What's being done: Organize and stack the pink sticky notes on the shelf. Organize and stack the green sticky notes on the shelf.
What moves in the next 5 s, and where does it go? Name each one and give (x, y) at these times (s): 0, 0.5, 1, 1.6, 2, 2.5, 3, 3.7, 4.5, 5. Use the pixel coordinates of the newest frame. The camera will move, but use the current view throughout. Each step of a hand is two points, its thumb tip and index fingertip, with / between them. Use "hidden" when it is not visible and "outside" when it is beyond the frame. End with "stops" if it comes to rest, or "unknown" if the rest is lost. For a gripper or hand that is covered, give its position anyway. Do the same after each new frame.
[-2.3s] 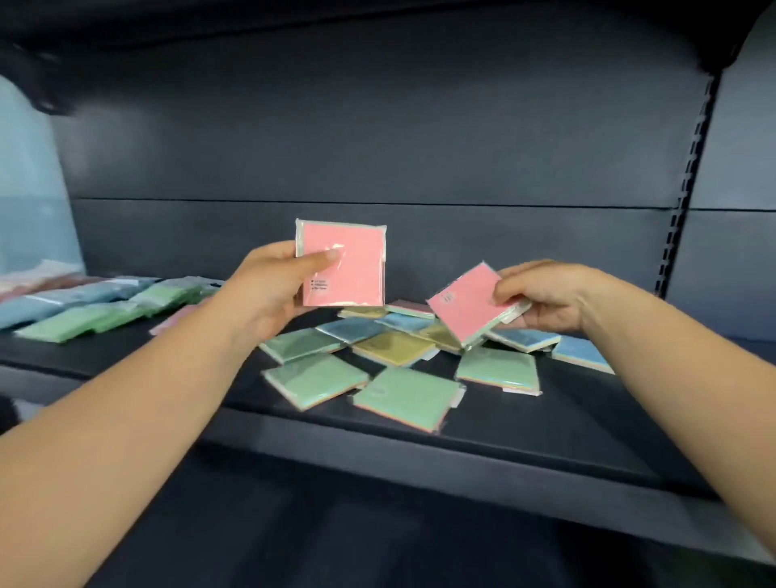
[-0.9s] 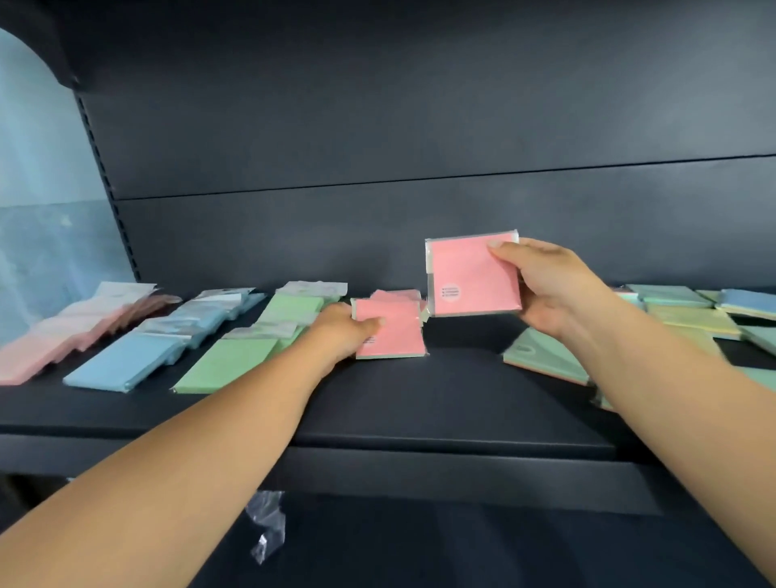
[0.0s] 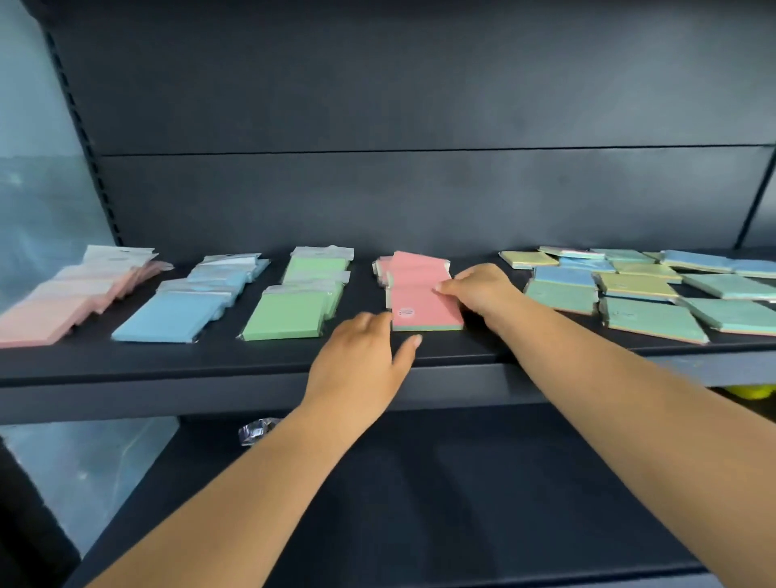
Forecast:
pink sticky note pack: (424, 308) (413, 292) stops
pink sticky note pack: (570, 252) (570, 252) (570, 252) (570, 252) (570, 252) (585, 253) (556, 223) (662, 264) (432, 306) (421, 309)
blue sticky note pack: (696, 261) (696, 261) (696, 261) (689, 261) (700, 219) (679, 259) (688, 257) (700, 259) stops
left hand: (415, 325)/(390, 309) (522, 324)/(508, 310) (643, 277)/(613, 267) (671, 297)/(608, 284) (618, 245)/(582, 249) (593, 249)/(560, 255) (545, 219)/(557, 227) (660, 237)/(685, 219) (454, 354)/(419, 304) (449, 353)/(407, 345)
right hand: (432, 285)/(441, 296) (578, 300)/(594, 295) (694, 305)/(673, 292) (732, 244)/(720, 249) (732, 213)/(736, 211) (692, 254)/(692, 242) (703, 259)/(691, 246) (662, 251)/(654, 237) (450, 289)/(467, 310) (443, 296)/(455, 301)

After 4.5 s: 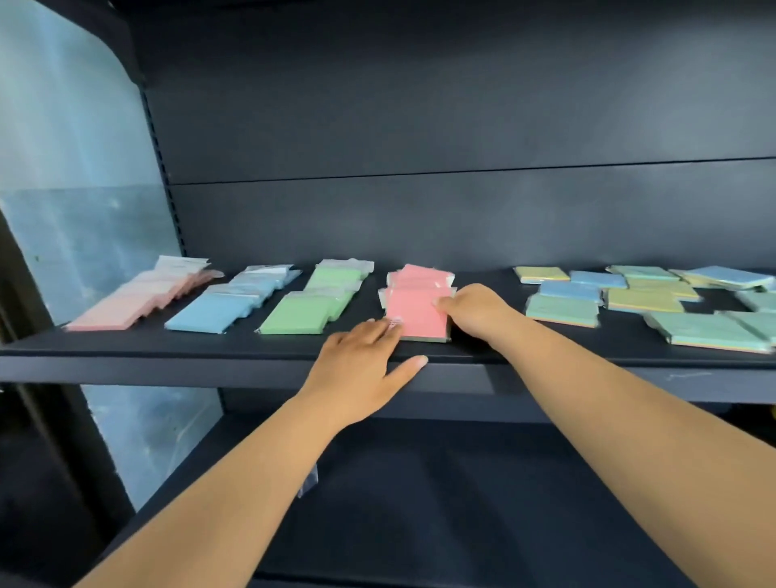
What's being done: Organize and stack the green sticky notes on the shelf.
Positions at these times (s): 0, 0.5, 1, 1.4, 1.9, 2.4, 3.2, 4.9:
pink sticky note pack: (418, 312) (413, 315) (400, 318) stops
green sticky note pack: (563, 309) (563, 309) (563, 309) (570, 308) (587, 306) (629, 283) (608, 287) (500, 248)
green sticky note pack: (703, 330) (703, 330) (703, 330) (703, 330) (703, 330) (703, 330) (750, 267) (559, 260)
left hand: (426, 353)/(406, 309) (423, 351)/(396, 346) (529, 317)/(510, 314) (590, 310)/(536, 316) (603, 310)/(562, 299) (625, 282)/(630, 259) (606, 278)/(602, 264) (500, 243)/(500, 237)
right hand: (438, 297)/(451, 316) (433, 304)/(449, 310) (564, 297)/(569, 278) (632, 304)/(645, 322) (650, 288)/(642, 305) (754, 308)/(749, 318) (745, 264)/(755, 241) (572, 252)/(568, 258)

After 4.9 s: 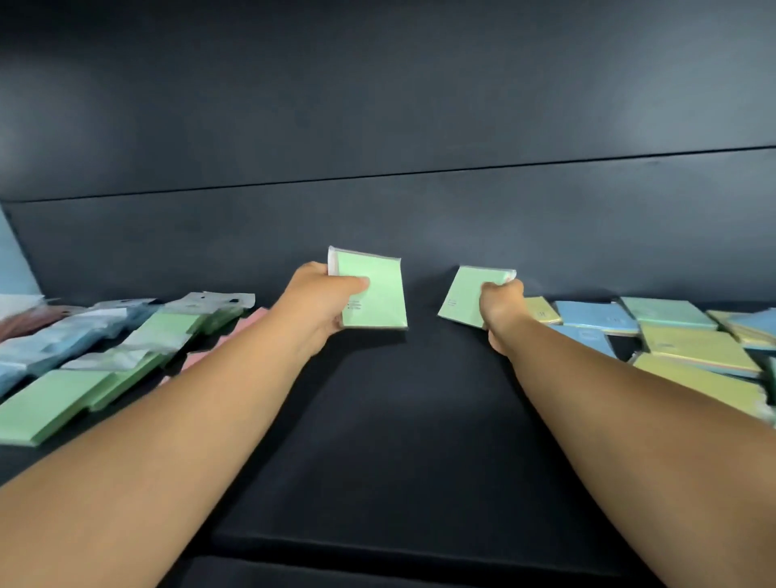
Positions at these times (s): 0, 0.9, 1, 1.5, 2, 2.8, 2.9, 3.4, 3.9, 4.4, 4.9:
green sticky note pack: (370, 290) (404, 315) (412, 308) stops
green sticky note pack: (475, 296) (452, 316) (436, 321) (408, 327) stops
green sticky note pack: outside outside outside outside outside outside outside outside outside outside (768, 407)
left hand: (365, 284)/(365, 275) (379, 281)/(370, 305) (370, 277)/(364, 298) (403, 241)/(403, 256) outside/(732, 416) outside outside outside outside outside (713, 407)/(735, 377)
right hand: (491, 286)/(492, 291) (461, 308)/(464, 303) (443, 312)/(446, 306) (446, 306)/(468, 328) outside outside outside outside outside outside outside

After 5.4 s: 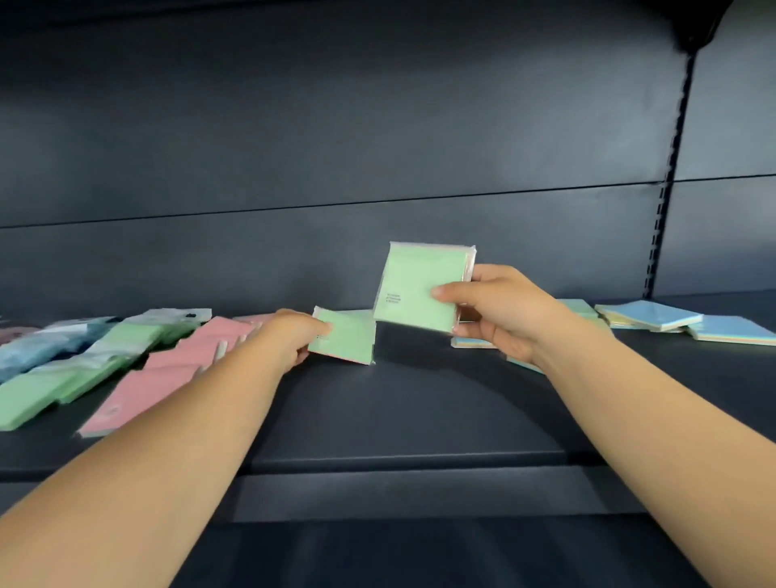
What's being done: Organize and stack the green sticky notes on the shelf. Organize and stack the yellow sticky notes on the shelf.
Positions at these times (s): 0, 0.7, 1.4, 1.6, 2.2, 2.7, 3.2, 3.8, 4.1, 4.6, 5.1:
green sticky note pack: (423, 287) (349, 342) (340, 349) stops
green sticky note pack: (575, 308) (575, 308) (575, 308) (575, 308) (575, 308) (575, 308) (575, 308) (554, 300) (552, 271) (443, 277) (320, 370)
blue sticky note pack: (649, 315) (649, 315) (649, 315) (649, 317) (648, 322) (669, 348) stops
left hand: (329, 327)/(326, 326) (306, 319)/(313, 318) (392, 345)/(375, 358) (503, 313)/(480, 334) (608, 345)/(572, 326) (604, 345)/(562, 325) (546, 311)/(505, 312) (516, 322)/(487, 328) (515, 293)/(488, 301) (420, 294)/(415, 289) (299, 380)/(293, 356)
right hand: (428, 293)/(425, 284) (354, 347)/(359, 346) (452, 323)/(479, 342) (559, 309)/(581, 336) (640, 321)/(634, 308) (683, 303)/(661, 320) (614, 284)/(626, 294) (547, 306)/(569, 290) (556, 274)/(563, 248) (461, 251)/(467, 257) (341, 354)/(349, 351)

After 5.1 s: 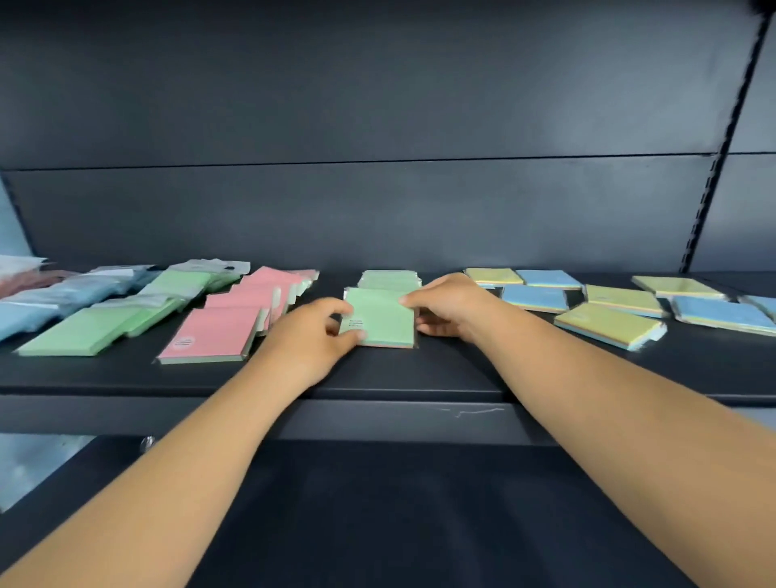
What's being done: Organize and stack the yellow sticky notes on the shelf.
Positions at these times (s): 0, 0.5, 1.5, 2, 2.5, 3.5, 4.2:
yellow sticky note pack: (609, 325) (609, 325) (562, 274) (523, 258) (495, 253) (477, 252) (472, 258)
yellow sticky note pack: (623, 299) (623, 299) (623, 299) (619, 299) (611, 256) (571, 246) (573, 232)
blue sticky note pack: (535, 298) (535, 298) (535, 298) (535, 298) (535, 298) (610, 299) (618, 305)
left hand: (361, 324)/(352, 303) (388, 325)/(384, 319) (555, 272)/(560, 270) (516, 258)/(514, 246) (487, 225)/(493, 228) (463, 220)/(458, 224) (462, 227)/(441, 231)
right hand: (397, 304)/(407, 300) (449, 292)/(463, 294) (590, 241)/(579, 211) (614, 296)/(626, 297) (602, 247)/(608, 245) (575, 234)/(562, 250) (578, 232)/(566, 240)

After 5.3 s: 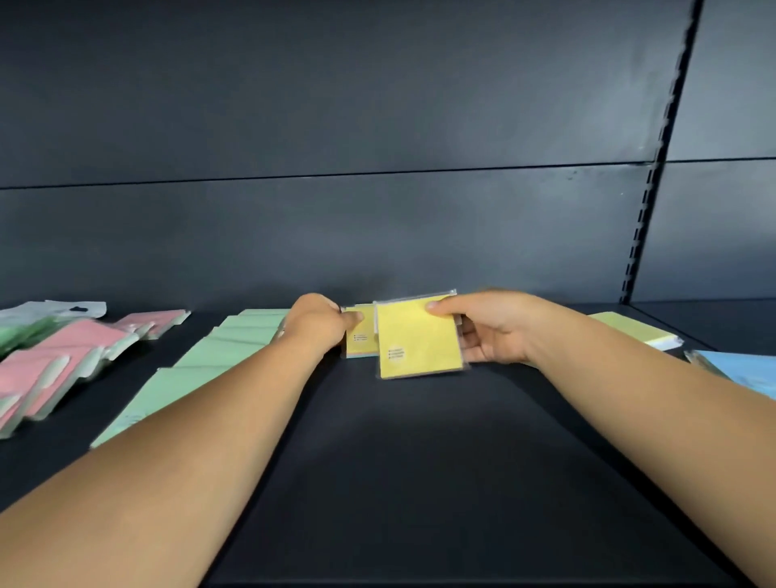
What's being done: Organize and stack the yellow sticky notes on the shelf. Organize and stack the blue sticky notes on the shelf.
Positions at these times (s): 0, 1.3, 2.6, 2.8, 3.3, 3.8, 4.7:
yellow sticky note pack: (361, 331) (382, 322) (382, 322) (382, 322) (382, 322) (382, 322) hidden
yellow sticky note pack: (418, 336) (393, 348) (393, 348) (393, 348) (393, 348) (393, 348) hidden
yellow sticky note pack: (633, 329) (619, 322) (416, 408) (442, 417) (442, 417) (442, 417) hidden
blue sticky note pack: (640, 391) (640, 391) (640, 391) (651, 391) (722, 405) outside (701, 327)
blue sticky note pack: (539, 351) (539, 351) (539, 351) (539, 351) (549, 349) (538, 317) (511, 318)
left hand: (363, 312)/(349, 323) (487, 339)/(463, 379) (352, 349)/(322, 352) (384, 342)/(347, 329) (564, 351)/(492, 331) (542, 314)/(510, 274) (530, 289)/(527, 285)
right hand: (425, 315)/(431, 317) (599, 328)/(669, 311) (592, 322)/(614, 350) (631, 370)/(673, 384) (681, 394)/(727, 356) outside (691, 317)/(717, 324)

